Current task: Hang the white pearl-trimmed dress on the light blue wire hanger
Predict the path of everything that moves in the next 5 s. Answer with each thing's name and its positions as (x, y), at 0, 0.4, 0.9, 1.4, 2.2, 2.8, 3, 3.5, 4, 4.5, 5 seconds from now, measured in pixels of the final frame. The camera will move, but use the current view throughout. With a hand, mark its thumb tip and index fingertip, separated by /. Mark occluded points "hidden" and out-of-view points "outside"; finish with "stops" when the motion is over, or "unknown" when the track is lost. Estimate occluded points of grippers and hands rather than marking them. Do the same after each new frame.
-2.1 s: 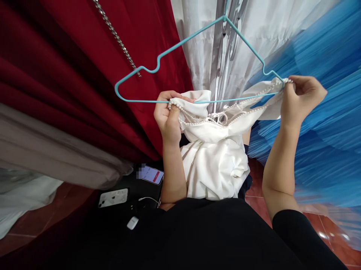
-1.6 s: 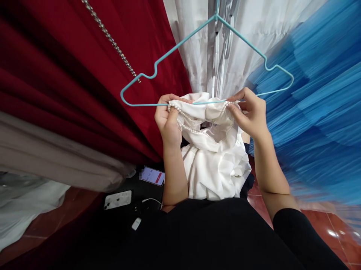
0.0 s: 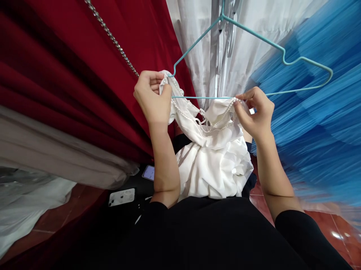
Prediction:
white pearl-trimmed dress: (211, 149) (211, 149) (212, 148) (217, 139) (216, 141) (213, 144) (211, 144) (210, 142) (210, 142) (214, 148) (216, 146)
light blue wire hanger: (226, 63) (224, 64) (226, 62) (217, 64) (215, 64) (215, 65) (215, 65) (221, 63) (217, 63) (217, 63) (207, 63)
left hand: (169, 82)/(164, 76) (178, 88)/(176, 87) (186, 95)/(194, 107) (181, 95)/(182, 109) (180, 96)/(184, 108) (181, 95)/(188, 105) (185, 100)/(194, 104) (166, 86)/(163, 66) (148, 98)/(147, 95) (193, 99)/(193, 100) (182, 96)/(182, 97)
right hand: (236, 103)/(236, 102) (236, 102)/(235, 101) (252, 101)/(249, 95) (320, 65)/(321, 58) (283, 66)/(285, 62) (216, 109)/(211, 103) (219, 107)/(212, 101) (221, 108)/(213, 100) (225, 107)/(214, 99) (233, 99)/(228, 88) (282, 84)/(278, 78)

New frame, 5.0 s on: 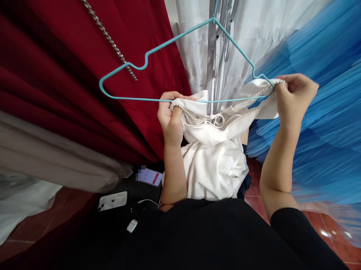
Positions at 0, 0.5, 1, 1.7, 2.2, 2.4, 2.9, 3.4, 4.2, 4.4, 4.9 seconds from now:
white pearl-trimmed dress: (213, 147) (214, 150) (209, 150) (209, 150) (214, 150) (214, 147) (214, 142) (213, 145) (209, 142) (209, 140) (210, 147)
light blue wire hanger: (206, 66) (212, 65) (223, 66) (224, 67) (223, 67) (214, 69) (214, 68) (215, 67) (220, 67) (221, 67) (215, 67)
left hand: (181, 96)/(181, 98) (188, 99)/(187, 99) (164, 113)/(163, 105) (167, 72)/(164, 65) (188, 95)/(194, 102) (184, 94)/(187, 106) (184, 93)/(187, 104) (185, 95)/(190, 104) (164, 89)/(164, 69) (143, 76)/(149, 64) (185, 106)/(183, 98)
right hand: (277, 89)/(273, 84) (231, 106)/(225, 97) (235, 102)/(234, 101) (234, 103)/(232, 102) (245, 106)/(241, 99) (284, 97)/(293, 95) (277, 67)/(291, 51) (219, 111)/(213, 99) (217, 105)/(212, 104) (221, 106)/(214, 103) (218, 110)/(209, 102)

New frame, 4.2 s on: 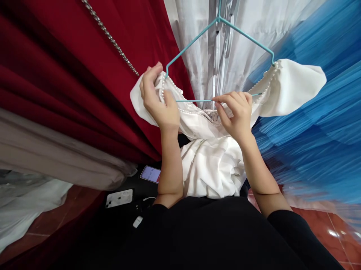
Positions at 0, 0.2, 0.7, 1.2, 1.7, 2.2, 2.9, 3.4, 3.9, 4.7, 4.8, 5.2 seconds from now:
white pearl-trimmed dress: (210, 141) (210, 139) (210, 146) (213, 147) (214, 146) (213, 151) (208, 150) (209, 151) (213, 150) (216, 140) (216, 140) (214, 143)
light blue wire hanger: (219, 65) (220, 64) (214, 65) (209, 65) (213, 64) (214, 65) (221, 65) (222, 65) (222, 64) (211, 66) stops
left hand: (164, 89)/(162, 69) (143, 77)/(148, 65) (185, 106)/(182, 98) (177, 98)/(178, 98) (178, 98)/(179, 98) (183, 99)/(183, 99) (128, 97)/(123, 92) (159, 73)/(152, 60) (184, 95)/(195, 98) (175, 91)/(181, 105) (175, 91)/(181, 105) (177, 92)/(182, 106)
right hand: (217, 103)/(212, 103) (221, 104)/(214, 101) (218, 108)/(209, 101) (262, 72)/(263, 62) (286, 93)/(283, 91) (223, 106)/(216, 99) (226, 103)/(221, 100) (225, 103)/(220, 102) (225, 107)/(219, 100) (296, 72)/(302, 64) (295, 72)/(299, 65) (280, 52)/(282, 48)

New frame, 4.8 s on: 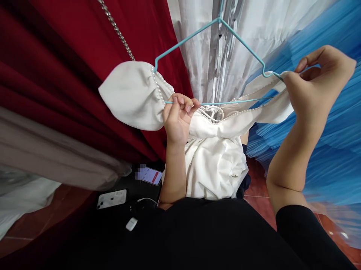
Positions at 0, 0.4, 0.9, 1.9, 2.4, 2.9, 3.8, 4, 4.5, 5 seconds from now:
white pearl-trimmed dress: (214, 141) (213, 144) (209, 145) (209, 140) (211, 149) (212, 150) (213, 151) (213, 151) (207, 148) (207, 151)
light blue wire hanger: (214, 67) (214, 68) (217, 66) (221, 67) (218, 66) (212, 65) (216, 65) (216, 66) (224, 65) (226, 67)
left hand: (177, 90)/(182, 105) (179, 92)/(184, 105) (184, 101)/(191, 104) (130, 82)/(130, 78) (196, 102)/(191, 97) (192, 98)/(193, 98) (194, 102)/(195, 99) (197, 103)/(198, 101) (140, 100)/(138, 96) (172, 64)/(161, 51)
right hand: (293, 78)/(298, 72) (281, 58)/(284, 55) (214, 111)/(209, 101) (220, 114)/(211, 100) (217, 112)/(208, 101) (254, 89)/(263, 74) (235, 119)/(231, 120) (225, 109)/(222, 109) (234, 109)/(232, 109) (232, 109)/(231, 110)

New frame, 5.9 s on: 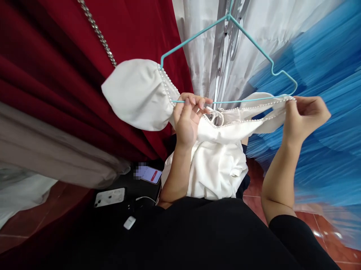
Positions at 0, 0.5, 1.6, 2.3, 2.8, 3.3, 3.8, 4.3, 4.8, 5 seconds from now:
white pearl-trimmed dress: (214, 146) (217, 143) (210, 144) (210, 148) (215, 149) (213, 147) (214, 151) (214, 150) (208, 150) (208, 150)
left hand: (193, 96)/(194, 105) (193, 96)/(193, 104) (175, 82)/(168, 66) (185, 106)/(185, 103) (189, 102)/(193, 99) (187, 102)/(189, 102) (193, 102)/(195, 102) (188, 106)/(186, 102) (133, 90)/(125, 79) (122, 87)/(118, 74)
right hand: (292, 100)/(292, 98) (285, 66)/(284, 51) (221, 111)/(216, 104) (219, 112)/(213, 102) (244, 97)/(246, 81) (294, 79)/(288, 71) (237, 116)/(231, 113) (232, 101)/(231, 98) (233, 102)/(231, 102) (233, 102)/(231, 103)

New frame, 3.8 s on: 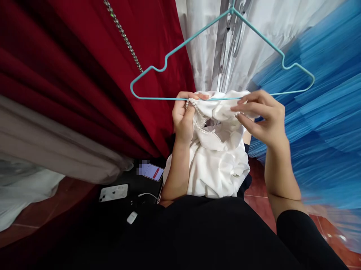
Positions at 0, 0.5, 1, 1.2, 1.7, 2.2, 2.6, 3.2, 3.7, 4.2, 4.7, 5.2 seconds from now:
white pearl-trimmed dress: (215, 150) (215, 149) (209, 149) (209, 148) (210, 149) (216, 149) (216, 142) (216, 141) (217, 142) (215, 143) (208, 141) (209, 139)
light blue wire hanger: (228, 62) (228, 61) (229, 62) (230, 62) (231, 62) (231, 61) (225, 63) (219, 63) (219, 62) (225, 62) (227, 63) (229, 62)
left hand: (194, 100)/(197, 100) (190, 104)/(188, 100) (135, 88)/(127, 77) (124, 85)/(120, 71) (147, 32)/(152, 40) (193, 90)/(204, 92) (187, 88)/(189, 99) (185, 87)/(187, 98) (188, 89)/(186, 98) (186, 92)/(194, 96) (175, 89)/(166, 72) (123, 79)/(118, 75)
right hand: (239, 114)/(233, 111) (234, 99)/(234, 97) (235, 100)/(233, 101) (235, 100)/(233, 101) (235, 102)/(233, 102) (238, 103)/(231, 99) (300, 103)/(318, 86) (303, 96)/(315, 78) (295, 56)/(314, 36) (214, 109)/(212, 99) (219, 108)/(213, 102) (222, 110)/(214, 100)

